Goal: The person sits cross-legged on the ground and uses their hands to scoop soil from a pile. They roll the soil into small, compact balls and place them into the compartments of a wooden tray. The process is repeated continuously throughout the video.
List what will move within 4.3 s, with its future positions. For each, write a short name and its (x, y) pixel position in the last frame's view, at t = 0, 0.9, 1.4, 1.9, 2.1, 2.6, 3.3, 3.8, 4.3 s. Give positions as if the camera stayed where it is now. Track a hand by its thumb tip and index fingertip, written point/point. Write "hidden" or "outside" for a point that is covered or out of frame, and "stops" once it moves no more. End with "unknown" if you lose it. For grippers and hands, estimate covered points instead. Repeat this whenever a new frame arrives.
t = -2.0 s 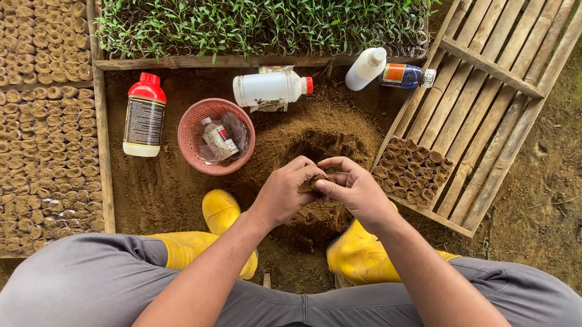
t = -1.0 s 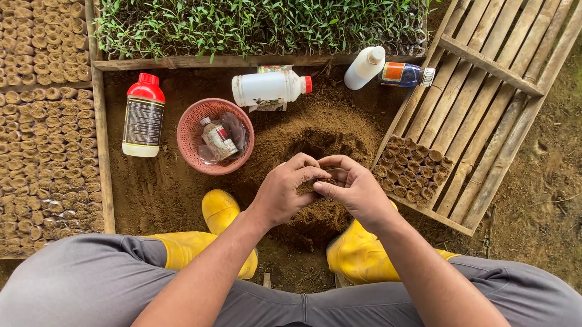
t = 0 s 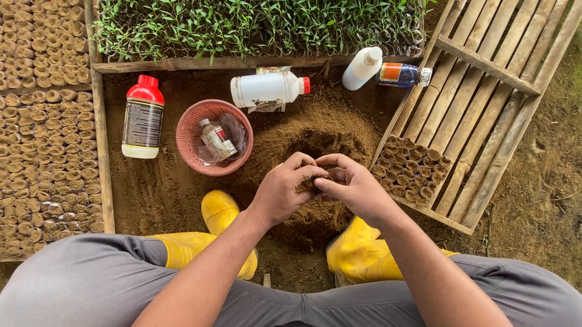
small soil-filled plastic seedling bag: (307, 183) (418, 124) (413, 122) (408, 126) (408, 126) (407, 126) (404, 129) (402, 130) hidden
left hand: (321, 187)/(325, 175) (336, 165)/(341, 160) (379, 132)/(386, 133) (382, 132)/(390, 133) (382, 134)/(389, 134) (381, 136)/(387, 136) (331, 157)/(337, 154) (323, 161)/(330, 158) (321, 156)/(325, 166)
right hand: (312, 181)/(314, 161) (413, 129)/(412, 121) (407, 124)/(409, 117) (400, 129)/(402, 124) (400, 129)/(402, 124) (400, 129)/(403, 124) (400, 131)/(405, 125) (400, 133)/(403, 129) (403, 103)/(396, 107)

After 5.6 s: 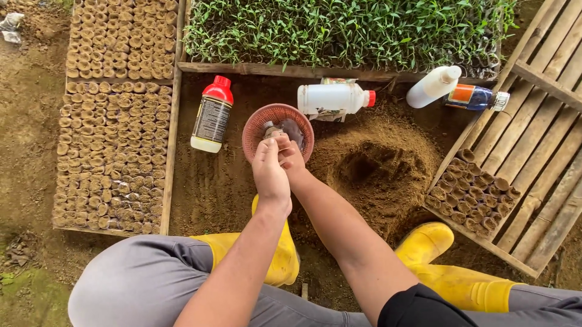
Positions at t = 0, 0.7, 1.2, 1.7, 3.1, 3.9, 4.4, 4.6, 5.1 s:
small translucent plastic seedling bag: (276, 135) (373, 184) (372, 174) (377, 170) (364, 174) (360, 182) (369, 184) (377, 191) (376, 187)
left hand: (272, 141)/(285, 139) (371, 185)/(373, 179) (371, 176)/(372, 168) (374, 175)/(372, 164) (365, 171)/(364, 175) (352, 185)/(359, 181) (358, 192)/(367, 191) (362, 199)/(371, 197) (361, 199)/(372, 193)
right hand: (277, 155)/(274, 152) (378, 195)/(374, 167) (371, 186)/(370, 185) (376, 176)/(376, 177) (372, 193)/(373, 186) (361, 203)/(360, 198) (399, 187)/(386, 176) (404, 194)/(388, 177) (391, 190)/(381, 178)

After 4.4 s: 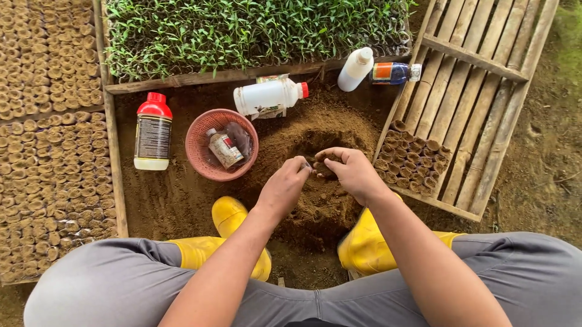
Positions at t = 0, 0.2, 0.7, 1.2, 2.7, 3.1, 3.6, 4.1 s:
left hand: (299, 176)/(308, 173) (305, 182)/(313, 178) (304, 182)/(314, 175) (303, 185)/(315, 177) (300, 192)/(309, 178) (300, 196)/(308, 178) stops
right hand: (326, 162)/(315, 154) (331, 167)/(317, 155) (323, 167)/(313, 158) (317, 160)/(311, 166) (315, 165)/(308, 165) (317, 167)/(305, 162) (317, 167)/(307, 161) (319, 202)/(318, 194)

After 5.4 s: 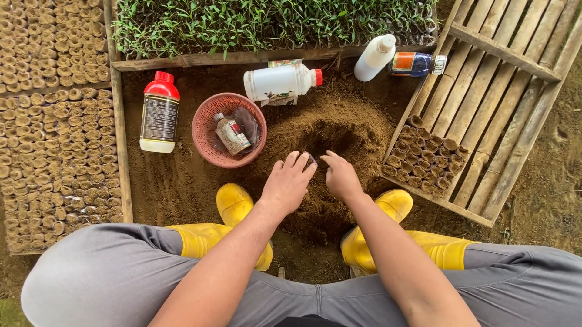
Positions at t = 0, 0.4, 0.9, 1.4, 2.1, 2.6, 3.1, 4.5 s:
right hand: (332, 168)/(321, 156) (324, 179)/(319, 173) (323, 165)/(323, 168) (314, 177)/(307, 162) (325, 163)/(330, 167) (332, 171)/(322, 160) (317, 181)/(316, 175) (317, 172)/(315, 165)

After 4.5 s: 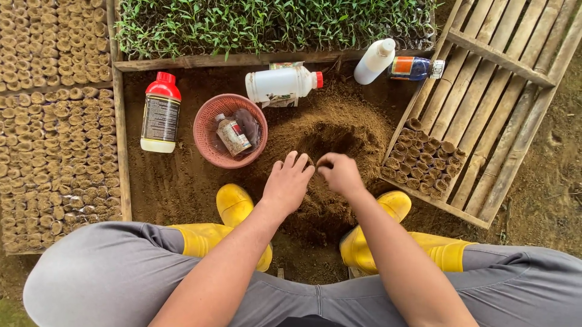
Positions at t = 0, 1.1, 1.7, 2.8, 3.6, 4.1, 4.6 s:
small translucent plastic seedling bag: (310, 163) (331, 165) (309, 166) (328, 165) stops
left hand: (304, 190)/(310, 171) (326, 185)/(333, 173) (292, 143)/(320, 146) (320, 155)/(338, 164) (323, 154)/(343, 165) (328, 153)/(346, 167) (321, 152)/(341, 155)
right hand: (317, 173)/(315, 166) (332, 171)/(320, 157) (312, 170)/(306, 160) (327, 168)/(337, 162) (328, 170)/(340, 164) (328, 174)/(340, 165) (328, 162)/(341, 158)

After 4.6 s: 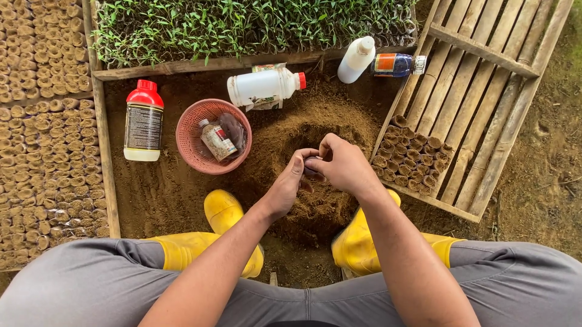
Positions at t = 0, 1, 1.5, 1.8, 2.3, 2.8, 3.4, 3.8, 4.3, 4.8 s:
small translucent plastic seedling bag: (311, 167) (306, 165) (303, 166) (302, 171) (297, 167) (296, 167) (299, 165) (303, 168) (308, 176) (308, 176)
left hand: (297, 155)/(320, 156) (320, 164)/(321, 150) (323, 189)/(321, 154) (319, 188)/(319, 165) (312, 174)/(312, 159) (312, 173)/(312, 158) (312, 176)/(312, 154) (313, 175)/(315, 155) (319, 183)/(323, 166) (321, 185)/(323, 164)
right hand: (306, 165)/(320, 160) (311, 162)/(313, 156) (306, 170)/(310, 161) (307, 167)/(312, 165) (325, 148)/(313, 148) (304, 199)/(299, 183) (306, 178)/(303, 178) (325, 181)/(318, 169) (321, 180)/(311, 171) (315, 171)/(310, 164)

